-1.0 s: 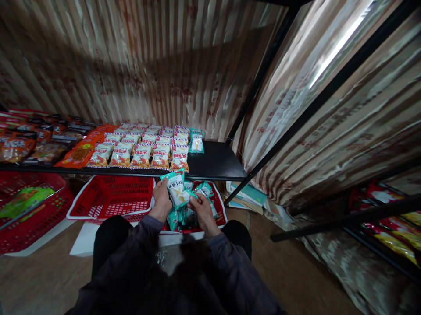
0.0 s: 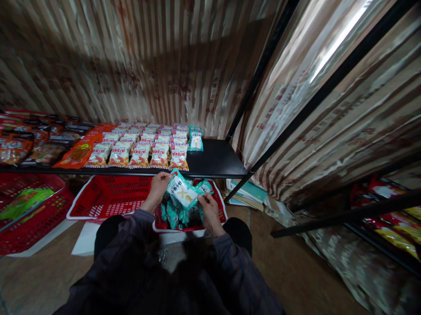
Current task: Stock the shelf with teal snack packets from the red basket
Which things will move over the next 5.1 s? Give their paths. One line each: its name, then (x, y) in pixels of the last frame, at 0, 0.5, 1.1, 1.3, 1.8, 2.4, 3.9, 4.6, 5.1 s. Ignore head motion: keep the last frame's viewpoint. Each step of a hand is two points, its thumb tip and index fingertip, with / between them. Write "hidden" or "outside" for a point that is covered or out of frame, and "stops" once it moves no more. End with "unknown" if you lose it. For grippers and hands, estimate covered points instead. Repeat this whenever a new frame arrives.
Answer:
left hand: (174, 176)/(172, 178) (180, 179)/(178, 179) (179, 177)/(177, 179) (177, 177)/(176, 181) (175, 175)/(172, 178) (177, 177)/(175, 180) (182, 183)/(180, 186) (176, 180)/(174, 183) (177, 182)/(175, 185)
right hand: (198, 195)/(200, 196) (202, 198)/(205, 199) (205, 198)/(208, 202) (203, 199)/(206, 203) (193, 204)/(198, 205) (196, 202)/(200, 203) (191, 213)/(179, 211) (198, 204)/(201, 200) (200, 202)/(201, 205)

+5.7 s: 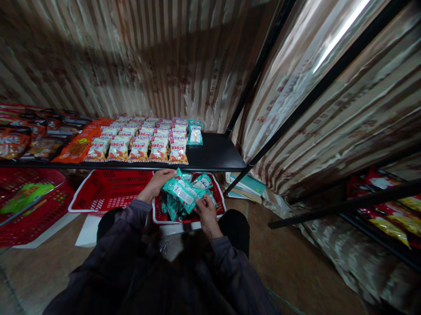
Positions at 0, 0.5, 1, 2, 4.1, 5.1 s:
teal snack packet: (184, 191) (184, 191) (184, 194) (179, 198) (188, 190) (195, 188)
left hand: (179, 173)/(177, 173) (177, 172)/(174, 176) (178, 174)/(174, 179) (173, 182)/(171, 184) unknown
right hand: (196, 198)/(201, 198) (199, 196)/(202, 198) (202, 199)/(199, 197) (197, 209)/(189, 201) (192, 201)/(192, 207) (205, 182)/(206, 183)

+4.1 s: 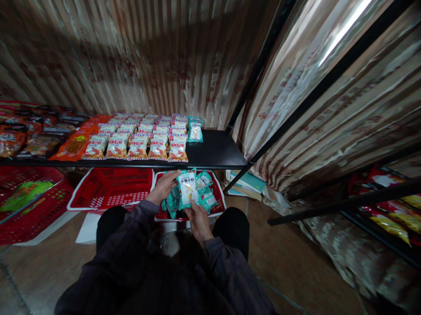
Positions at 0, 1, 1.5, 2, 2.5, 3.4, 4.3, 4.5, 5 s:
teal snack packet: (187, 188) (194, 187) (200, 183) (201, 171) (204, 158) (201, 137) stops
right hand: (192, 200)/(192, 205) (205, 180)/(206, 181) (210, 176)/(210, 177) (210, 174)/(209, 171) (209, 169)/(209, 164) (206, 146)/(206, 142) (202, 147)/(202, 142) stops

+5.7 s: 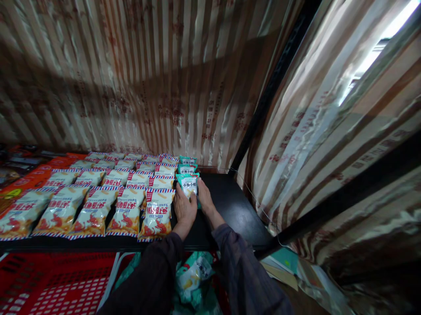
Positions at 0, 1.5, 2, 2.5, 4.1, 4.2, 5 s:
right hand: (199, 179)/(192, 179) (203, 168)/(193, 170) (200, 177)/(191, 181) (198, 178)/(189, 181) unknown

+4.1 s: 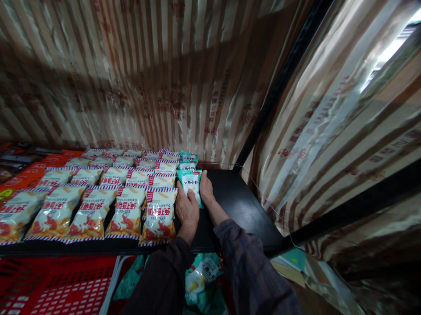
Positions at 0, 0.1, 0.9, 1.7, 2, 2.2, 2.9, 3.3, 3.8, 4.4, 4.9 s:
left hand: (188, 191)/(177, 183) (188, 191)/(177, 183) (187, 191)/(176, 182) (189, 191)/(177, 183) (188, 191)/(177, 181) (188, 191)/(177, 181) (187, 190)/(177, 179) (189, 190)/(178, 180) (197, 196)/(195, 182) (181, 292)/(191, 279) outside

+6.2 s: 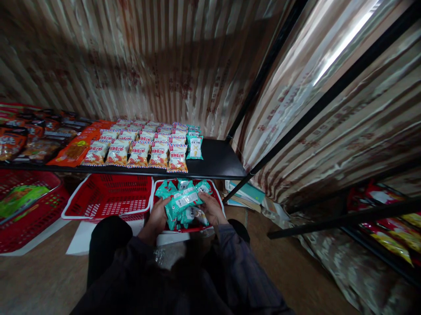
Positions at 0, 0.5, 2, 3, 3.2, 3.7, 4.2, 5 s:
teal snack packet: (184, 202) (182, 199) (192, 190) (191, 189) (191, 188) (191, 194) (197, 194) (193, 199)
right hand: (199, 193)/(199, 194) (200, 194)/(202, 195) (210, 199)/(212, 204) (203, 202)/(209, 196) (204, 203)/(215, 190) (190, 210)/(197, 193) (203, 202)/(207, 192) (200, 197)/(196, 196)

